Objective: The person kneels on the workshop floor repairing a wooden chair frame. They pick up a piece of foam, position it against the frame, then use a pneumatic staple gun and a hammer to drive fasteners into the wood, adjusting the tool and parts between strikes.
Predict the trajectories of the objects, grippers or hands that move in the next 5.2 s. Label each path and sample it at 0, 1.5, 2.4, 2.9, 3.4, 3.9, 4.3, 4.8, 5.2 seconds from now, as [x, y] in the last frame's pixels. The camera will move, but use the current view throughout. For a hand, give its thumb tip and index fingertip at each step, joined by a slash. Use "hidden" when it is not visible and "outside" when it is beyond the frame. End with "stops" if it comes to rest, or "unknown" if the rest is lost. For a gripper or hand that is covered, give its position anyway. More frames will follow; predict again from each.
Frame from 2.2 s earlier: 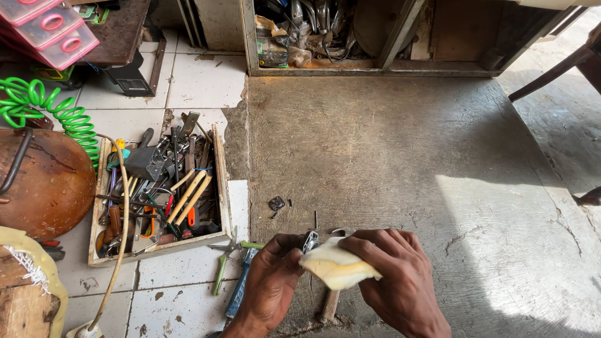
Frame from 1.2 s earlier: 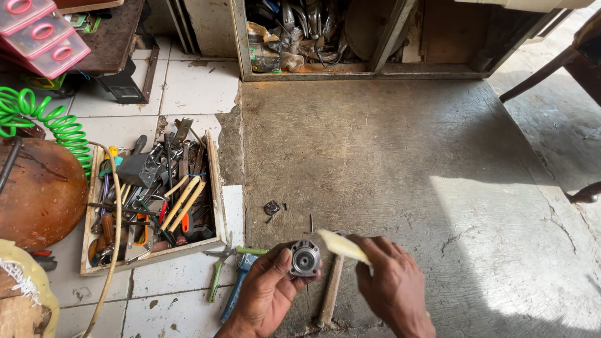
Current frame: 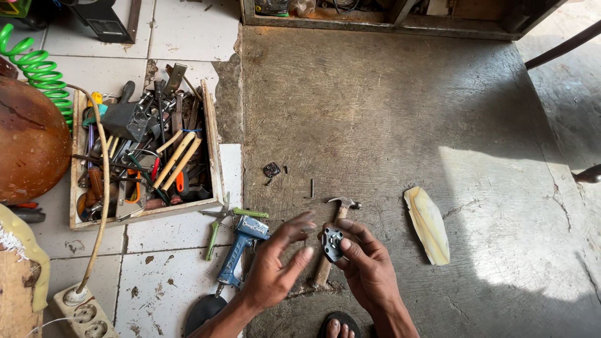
round metal cylinder cap: [332, 242] [323, 290] [312, 256] [307, 261] [304, 265] [302, 265] [307, 268] [278, 257] [281, 254]
blue pneumatic staple gun: [240, 246] [295, 282] [295, 279] [293, 282] [292, 282] [293, 283] [293, 283] [270, 261] [274, 261]
small black square cover: [271, 170] [271, 170] [271, 170] [271, 170] [271, 170] [271, 170] [271, 170] [282, 177] [291, 183]
left hand: [306, 249]/[310, 228] [273, 249]/[290, 264] [310, 292]/[302, 253] [309, 292]/[298, 255] [310, 291]/[295, 255] [312, 291]/[289, 253] [310, 296]/[294, 250] [278, 276]/[268, 244] [285, 273]/[269, 242]
right hand: [347, 241]/[340, 224] [325, 279]/[309, 277] [308, 260]/[318, 234] [305, 273]/[313, 243] [301, 285]/[305, 252] [303, 284]/[306, 251] [318, 227]/[312, 212] [272, 169]/[253, 159] [285, 188]/[288, 182]

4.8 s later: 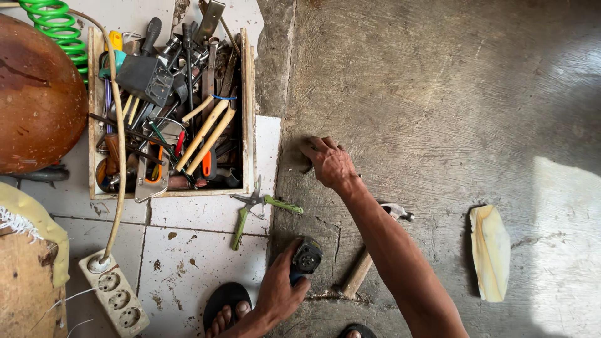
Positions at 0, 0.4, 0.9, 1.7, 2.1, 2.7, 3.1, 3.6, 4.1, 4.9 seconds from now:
round metal cylinder cap: [307, 257] [311, 253] [317, 252] [317, 249] [312, 249] [313, 250] [315, 250] [314, 248] [314, 248] [334, 258]
blue pneumatic staple gun: [300, 269] [303, 268] [308, 267] [308, 267] [304, 268] [304, 266] [305, 265] [304, 262] [308, 261] [317, 266]
small black square cover: [326, 168] [336, 176] [325, 260] [321, 253] [318, 248] [318, 249] [319, 248] [319, 247] [320, 246] [341, 258]
left hand: [304, 279]/[298, 240] [313, 275]/[300, 237] [319, 272]/[303, 235] [320, 273]/[304, 235] [315, 262]/[303, 238] [317, 257]/[305, 240] [319, 256]/[306, 245] [316, 253]/[302, 244] [323, 256]/[306, 245] [341, 271]/[314, 245]
right hand: [316, 155]/[295, 139] [328, 181]/[332, 172] [334, 263]/[338, 251] [326, 257]/[333, 244] [325, 258]/[331, 244] [326, 258]/[331, 249] [349, 259]/[348, 248] [333, 263]/[333, 253] [330, 258]/[330, 250] [347, 261]/[358, 268]

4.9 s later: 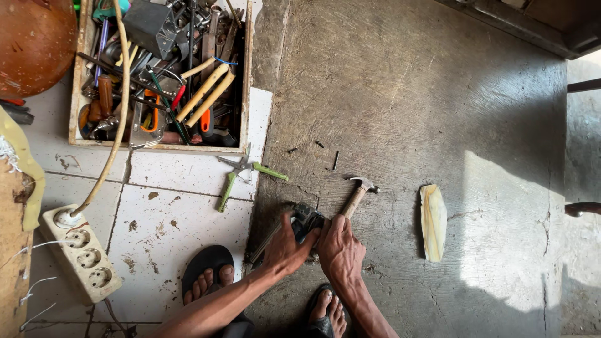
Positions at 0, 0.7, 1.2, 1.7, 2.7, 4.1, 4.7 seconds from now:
round metal cylinder cap: [312, 221] [309, 220] [310, 220] [302, 214] [299, 218] [288, 213] [289, 212]
blue pneumatic staple gun: [296, 228] [294, 230] [294, 230] [289, 224] [289, 236] [276, 228] [277, 227]
small black square cover: [317, 222] [315, 221] [316, 221] [307, 215] [304, 218] [292, 212] [294, 212]
small black screw: [291, 150] [291, 150] [291, 150] [291, 150] [291, 150] hidden [309, 229]
left hand: [319, 230]/[293, 211] [316, 232]/[292, 210] [319, 232]/[292, 206] [311, 224]/[287, 205] [294, 250]/[281, 206] [287, 235]/[272, 196] [289, 237]/[272, 201]
right hand: [325, 221]/[334, 227] [324, 222]/[333, 225] [333, 203]/[337, 225] [314, 139]/[313, 131] [311, 237]/[311, 226] [288, 147]/[287, 138] [313, 227]/[313, 218]

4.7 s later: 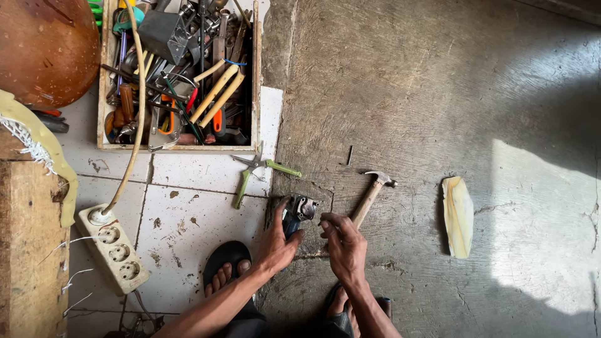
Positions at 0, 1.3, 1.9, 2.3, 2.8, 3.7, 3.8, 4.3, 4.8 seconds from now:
round metal cylinder cap: [302, 207] [298, 207] [309, 213] [319, 215] [322, 215] [310, 209] [312, 208] [321, 211] [321, 212]
blue pneumatic staple gun: [290, 223] [285, 223] [293, 226] [300, 228] [303, 228] [295, 222] [296, 222] [302, 221] [302, 222]
small black square cover: [307, 207] [302, 207] [314, 214] [324, 216] [327, 216] [315, 209] [316, 208] [326, 212] [326, 214]
thin metal hex key: [349, 155] [349, 155] [349, 155] [349, 155] [349, 155] [349, 151] [339, 158] [340, 226] [331, 224]
left hand: [303, 232]/[285, 196] [301, 228]/[282, 191] [308, 234]/[291, 199] [315, 236]/[300, 199] [318, 236]/[304, 199] [311, 231]/[295, 193] [310, 232]/[297, 194] [315, 234]/[304, 194] [315, 235]/[302, 195]
right hand: [325, 222]/[325, 212] [280, 155]/[273, 150] [320, 205]/[320, 199] [331, 215]/[333, 210] [332, 211]/[334, 208] [338, 139]/[351, 144] [335, 151]/[346, 157] [344, 230]/[346, 222] [328, 229]/[332, 219]

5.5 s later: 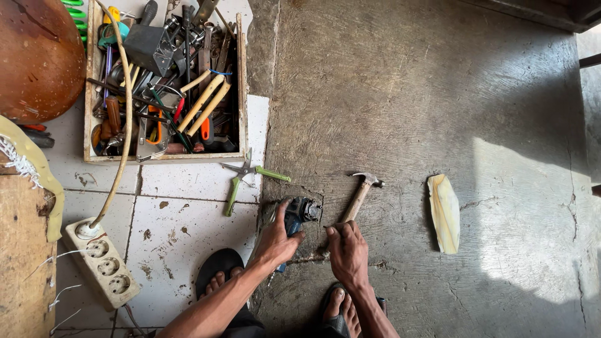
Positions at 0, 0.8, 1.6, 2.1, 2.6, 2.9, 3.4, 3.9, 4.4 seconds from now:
round metal cylinder cap: [307, 209] [303, 206] [303, 204] [299, 202] [296, 198] [291, 196] [290, 196] [289, 198] [292, 203]
blue pneumatic staple gun: [291, 223] [288, 222] [287, 221] [285, 223] [285, 220] [281, 218] [279, 218] [277, 220] [280, 223]
small black square cover: [313, 210] [307, 206] [307, 204] [302, 201] [299, 197] [294, 195] [294, 195] [293, 198] [296, 202]
thin metal hex key: [328, 227] [326, 218] [315, 214] [315, 203] [313, 204] [308, 197] [311, 198] [305, 205] [315, 205]
left hand: [303, 234]/[285, 198] [303, 230]/[284, 193] [303, 228]/[284, 192] [298, 230]/[278, 196] [298, 228]/[278, 195] [293, 225]/[275, 192] [293, 228]/[274, 192] stops
right hand: [332, 229]/[333, 230] [331, 225]/[332, 216] [321, 220]/[319, 212] [310, 209]/[312, 200] [304, 204]/[306, 199] [299, 206]/[303, 193] [298, 205]/[300, 199] [297, 208]/[300, 200] [301, 209]/[300, 202]

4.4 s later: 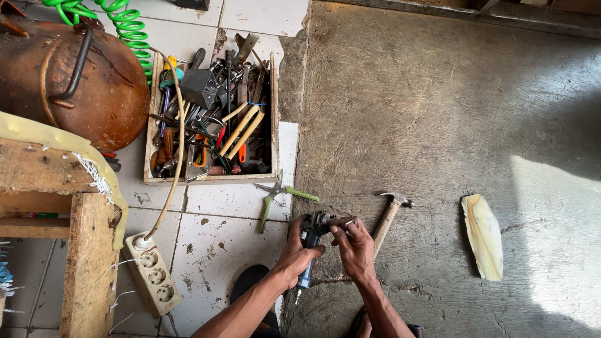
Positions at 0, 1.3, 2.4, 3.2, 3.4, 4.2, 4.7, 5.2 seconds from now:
round metal cylinder cap: [321, 222] [322, 220] [327, 221] [324, 217] [323, 216] [329, 225] [338, 239] [338, 239]
blue pneumatic staple gun: [310, 241] [311, 241] [316, 241] [310, 238] [311, 237] [314, 242] [319, 249] [320, 249]
small black square cover: [325, 221] [325, 219] [331, 220] [326, 216] [325, 215] [333, 226] [343, 240] [343, 240]
thin metal hex key: [344, 223] [336, 220] [350, 226] [340, 221] [336, 225] [357, 222] [353, 241] [352, 239]
left hand: [323, 248]/[307, 214] [324, 250]/[306, 215] [329, 251]/[310, 215] [324, 248]/[305, 214] [325, 248]/[306, 213] [328, 254]/[311, 217] [331, 262]/[320, 222] [330, 264]/[319, 225]
right hand: [330, 227]/[328, 220] [326, 229]/[333, 228] [336, 229]/[337, 226] [330, 228]/[335, 213] [330, 224]/[331, 220] [353, 225]/[353, 222] [357, 240]/[356, 236] [356, 240]/[356, 232]

